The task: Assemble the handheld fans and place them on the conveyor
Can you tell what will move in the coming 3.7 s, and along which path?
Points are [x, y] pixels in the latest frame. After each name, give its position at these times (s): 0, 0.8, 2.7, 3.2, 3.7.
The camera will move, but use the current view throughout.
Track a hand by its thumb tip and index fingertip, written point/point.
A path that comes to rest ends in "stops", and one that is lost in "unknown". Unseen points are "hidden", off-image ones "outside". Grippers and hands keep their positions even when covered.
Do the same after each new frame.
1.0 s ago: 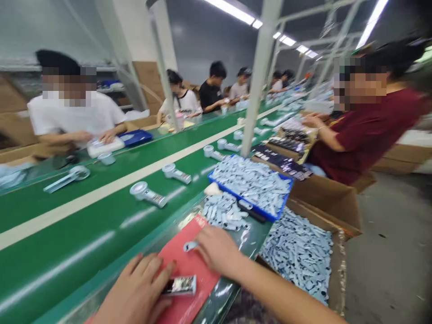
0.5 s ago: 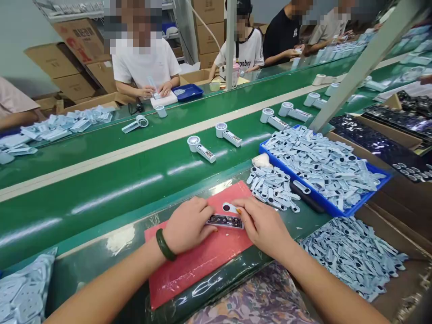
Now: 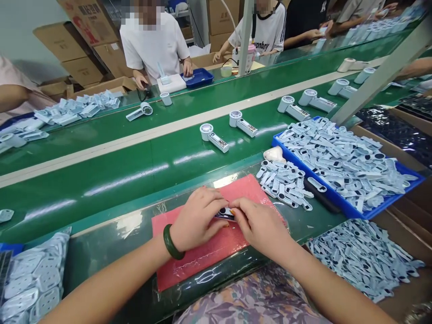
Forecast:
light blue handheld fan body: [219, 216] [221, 230] [193, 145] stops
light blue handle cover with black oval: [226, 212] [230, 223] [199, 149] stops
left hand: [229, 221]/[231, 205] [226, 235]/[226, 224] [215, 203]/[226, 197] [228, 218]/[230, 204] [218, 208]/[225, 204]
right hand: [235, 210]/[231, 209] [230, 234]/[225, 213] [278, 177]/[277, 174] unknown

